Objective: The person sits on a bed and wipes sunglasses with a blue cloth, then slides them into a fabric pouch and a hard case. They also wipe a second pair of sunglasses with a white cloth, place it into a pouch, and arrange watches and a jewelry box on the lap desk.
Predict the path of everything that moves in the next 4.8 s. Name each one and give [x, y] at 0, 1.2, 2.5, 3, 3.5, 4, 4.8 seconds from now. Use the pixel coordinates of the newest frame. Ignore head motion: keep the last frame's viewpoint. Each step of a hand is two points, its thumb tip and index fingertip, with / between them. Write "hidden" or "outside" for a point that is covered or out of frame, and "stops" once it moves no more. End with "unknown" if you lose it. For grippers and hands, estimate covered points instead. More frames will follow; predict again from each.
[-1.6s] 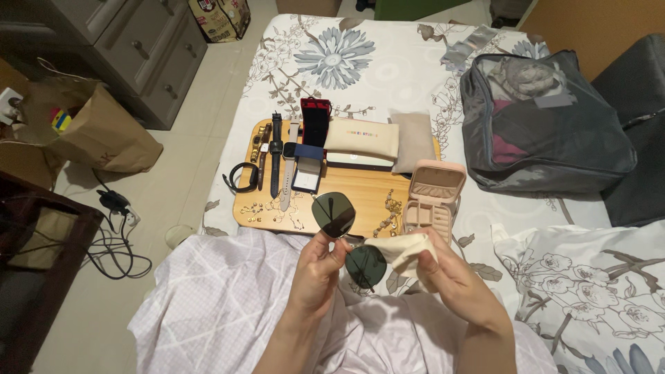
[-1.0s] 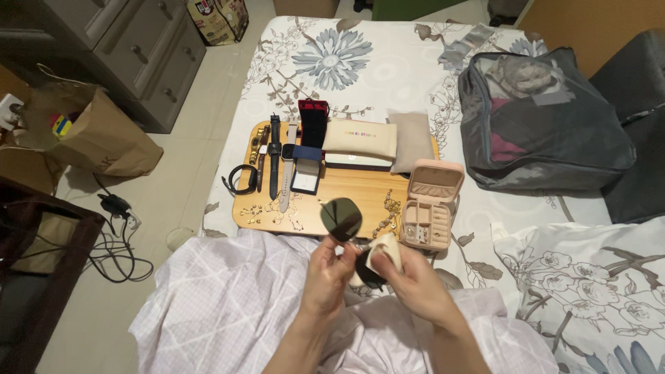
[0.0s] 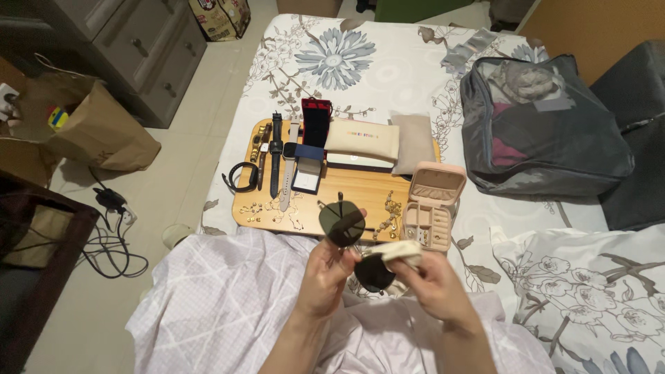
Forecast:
dark-lens metal-frame sunglasses: [357, 247] [355, 254] [345, 242] [325, 237] [347, 265] [366, 284] [371, 290]
cream-white cleaning cloth: [400, 253] [399, 271] [368, 279] [356, 272] [425, 237] [391, 245] [379, 263]
left hand: [355, 249]/[359, 223] [354, 260]/[362, 226] [339, 247]/[342, 225] [323, 235]/[323, 232] [355, 273]/[352, 268] [371, 290]/[375, 287] [379, 290]/[382, 293]
right hand: [394, 268]/[384, 264] [400, 293]/[384, 273] [364, 282]/[361, 263] [380, 289]/[366, 279] [433, 246]/[436, 239] [401, 261]/[398, 248] [397, 264]/[379, 263]

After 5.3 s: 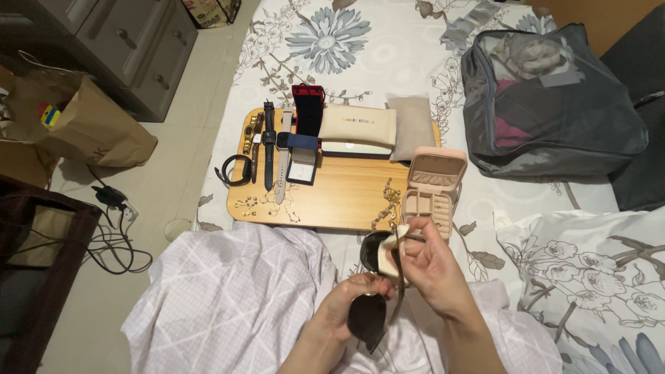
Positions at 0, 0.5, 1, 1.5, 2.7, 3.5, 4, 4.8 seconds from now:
dark-lens metal-frame sunglasses: [374, 285] [378, 251] [332, 238] [356, 247] [364, 259] [383, 271] [384, 273] [373, 266]
cream-white cleaning cloth: [391, 252] [414, 237] [421, 230] [360, 265] [399, 243] [391, 230] [381, 240] [420, 227]
left hand: [378, 288]/[380, 287] [378, 274]/[375, 260] [328, 240]/[330, 231] [351, 248]/[351, 248] [358, 256]/[361, 254] [376, 263]/[376, 266] [376, 261]/[375, 259] [369, 260]/[371, 262]
right hand: [394, 255]/[406, 234] [418, 233]/[418, 223] [423, 234]/[426, 218] [369, 259]/[364, 247] [417, 227]/[416, 220] [389, 225]/[411, 213] [384, 245]/[402, 233] [434, 218]/[451, 207]

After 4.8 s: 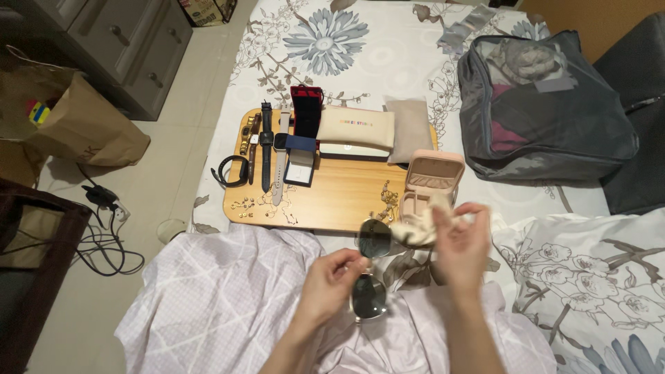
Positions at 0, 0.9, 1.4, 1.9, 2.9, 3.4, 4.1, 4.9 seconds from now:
dark-lens metal-frame sunglasses: [371, 268] [343, 219] [354, 234] [349, 239] [346, 250] [336, 244] [352, 240] [323, 239]
cream-white cleaning cloth: [418, 229] [354, 267] [387, 233] [392, 244] [384, 241] [424, 237] [383, 242] [434, 231]
left hand: [366, 261]/[369, 264] [335, 216]/[334, 223] [346, 227]/[343, 235] [339, 235]/[340, 240] [340, 242]/[335, 250] [331, 243]/[329, 245] [346, 251]/[349, 242] [316, 235]/[314, 239]
right hand: [432, 220]/[449, 209] [368, 275]/[361, 264] [392, 240]/[395, 233] [405, 239]/[412, 237] [385, 245]/[396, 247] [437, 219]/[439, 222] [395, 244]/[394, 238] [459, 241]/[471, 221]

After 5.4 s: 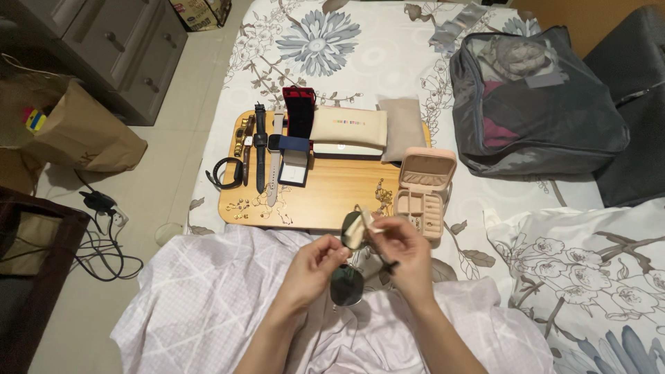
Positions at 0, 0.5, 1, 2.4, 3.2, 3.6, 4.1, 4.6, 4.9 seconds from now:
dark-lens metal-frame sunglasses: [351, 259] [363, 268] [369, 269] [348, 263] [359, 268] [343, 263] [345, 256] [352, 257] [354, 258]
cream-white cleaning cloth: [359, 230] [370, 234] [377, 232] [400, 218] [400, 218] [419, 213] [389, 284] [383, 267] [430, 254]
left hand: [346, 252]/[345, 257] [359, 260]/[359, 254] [366, 260]/[365, 260] [342, 256]/[343, 260] [353, 263]/[355, 268] [334, 258]/[338, 263] [338, 251]/[339, 256] [345, 254]/[347, 257] [344, 254]/[348, 257]
right hand: [373, 235]/[376, 226] [371, 239]/[393, 230] [386, 227]/[405, 225] [412, 222]/[418, 216] [410, 219]/[425, 222] [436, 216]/[439, 211] [363, 286]/[367, 273] [367, 264]/[369, 251] [417, 234]/[416, 227]

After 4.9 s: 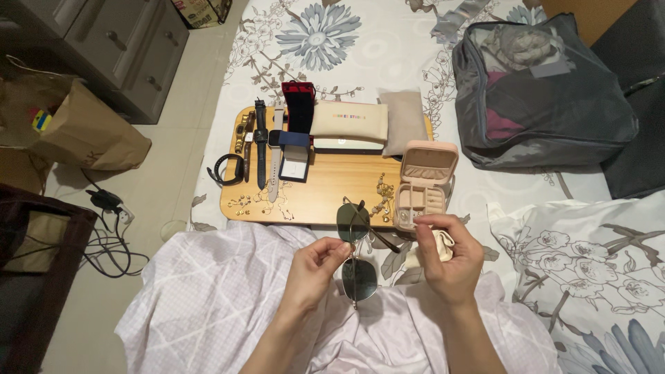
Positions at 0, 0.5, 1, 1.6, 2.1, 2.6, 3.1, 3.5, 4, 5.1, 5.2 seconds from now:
dark-lens metal-frame sunglasses: [356, 251] [349, 243] [348, 244] [328, 241] [297, 275] [295, 271] [323, 242] [369, 246] [348, 236] [337, 190] [337, 190]
cream-white cleaning cloth: [433, 247] [406, 230] [413, 243] [417, 236] [408, 240] [395, 225] [391, 243] [386, 222] [403, 229] [394, 232] [397, 239]
left hand: [347, 248]/[351, 250] [339, 241]/[343, 243] [338, 243]/[336, 245] [323, 239]/[325, 243] [314, 269]/[303, 274] [311, 263]/[302, 268] [339, 233]/[336, 238] [371, 241]/[375, 233] [344, 230]/[347, 230] [379, 239]/[396, 200] [376, 237]/[385, 201]
right hand: [421, 227]/[419, 220] [410, 234]/[415, 212] [419, 233]/[414, 226] [425, 236]/[429, 213] [428, 229]/[419, 222] [405, 215]/[409, 212] [407, 219]/[407, 214] [399, 219]/[390, 223] [412, 227]/[413, 220] [400, 219]/[398, 211] [406, 213]/[406, 200]

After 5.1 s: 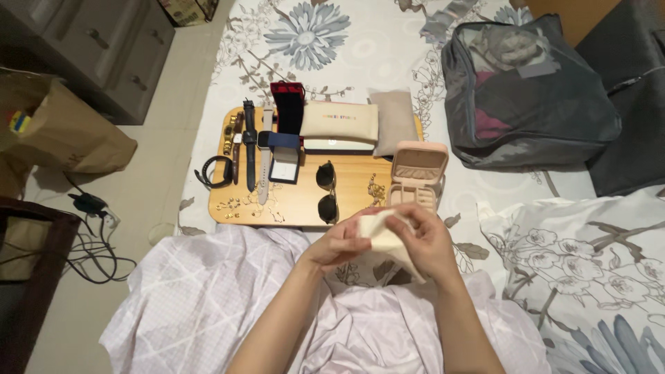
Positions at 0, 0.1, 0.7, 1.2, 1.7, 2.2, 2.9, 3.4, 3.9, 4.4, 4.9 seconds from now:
dark-lens metal-frame sunglasses: [327, 192] [327, 192] [327, 192] [327, 192] [327, 192] [327, 193] [330, 197] [317, 220] [297, 222] [289, 227] [288, 230]
cream-white cleaning cloth: [386, 235] [388, 242] [377, 239] [373, 226] [369, 258] [395, 226] [381, 205] [335, 203] [345, 205] [329, 216] [333, 228]
left hand: [370, 243]/[387, 203] [367, 241]/[375, 204] [348, 235]/[357, 208] [352, 240]/[352, 217] [363, 241]/[364, 235] [320, 185]/[319, 188] [338, 206]/[335, 206] [320, 236]/[322, 220] [313, 234]/[312, 229] [306, 242]/[308, 234] [295, 244]/[300, 236]
right hand: [390, 222]/[388, 214] [397, 217]/[397, 203] [393, 232]/[389, 210] [395, 236]/[395, 212] [375, 271]/[375, 252] [394, 218]/[397, 213] [388, 198]/[392, 198] [332, 217]/[335, 201] [344, 212]/[351, 203] [325, 214]/[336, 209] [338, 215]/[351, 206]

